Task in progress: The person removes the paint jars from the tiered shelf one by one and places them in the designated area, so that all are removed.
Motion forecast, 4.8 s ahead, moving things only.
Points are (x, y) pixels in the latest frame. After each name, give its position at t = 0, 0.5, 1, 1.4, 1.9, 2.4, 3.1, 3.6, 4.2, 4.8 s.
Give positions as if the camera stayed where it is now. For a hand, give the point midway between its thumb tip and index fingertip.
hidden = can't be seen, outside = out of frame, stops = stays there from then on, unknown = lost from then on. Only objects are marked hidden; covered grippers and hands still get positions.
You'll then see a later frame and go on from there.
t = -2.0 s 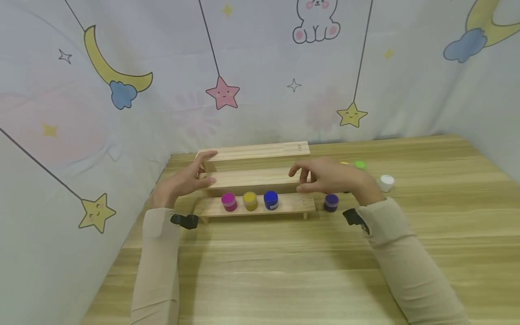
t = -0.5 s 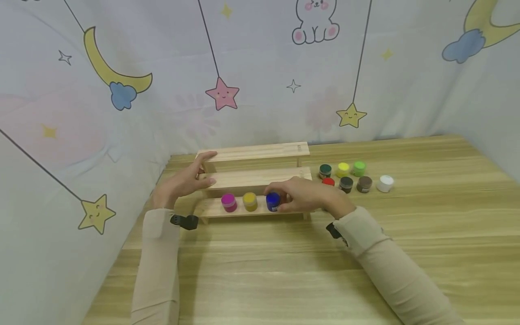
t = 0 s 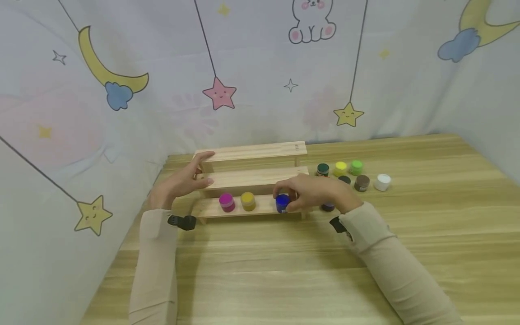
blue paint jar: (283, 203) (300, 197) (318, 189) (334, 190) (348, 193) (350, 201) stops
right hand: (275, 204) (293, 199) (311, 190) (328, 190) (342, 193) (343, 198) (336, 190) (306, 189) (271, 178) (250, 193)

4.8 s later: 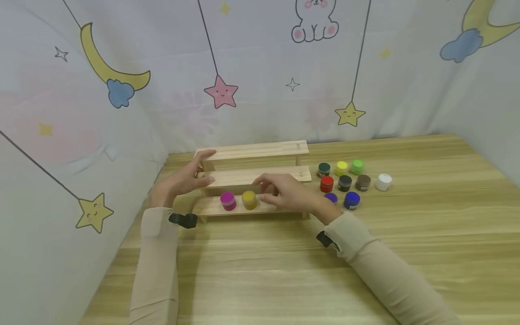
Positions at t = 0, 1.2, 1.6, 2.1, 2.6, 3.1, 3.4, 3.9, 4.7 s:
ochre yellow paint jar: (249, 200) (259, 201) (276, 186) (307, 182) (344, 177) (368, 186) (371, 196) (370, 199) hidden
right hand: (251, 192) (251, 200) (269, 185) (300, 180) (335, 177) (357, 186) (361, 195) (361, 198) (333, 189)

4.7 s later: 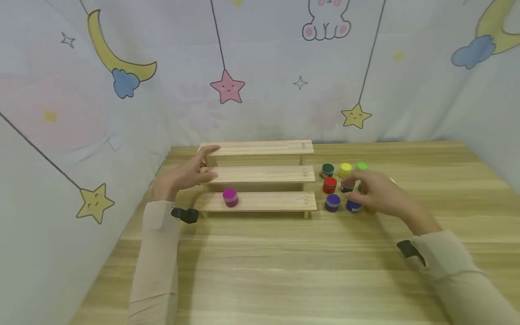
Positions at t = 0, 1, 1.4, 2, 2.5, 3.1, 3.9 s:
magenta paint jar: (231, 198) (231, 198) (231, 198) (230, 198) (233, 199) (261, 185) (314, 179)
right hand: (337, 191) (266, 180) (236, 189) (224, 199) (225, 199) (253, 185) (305, 177)

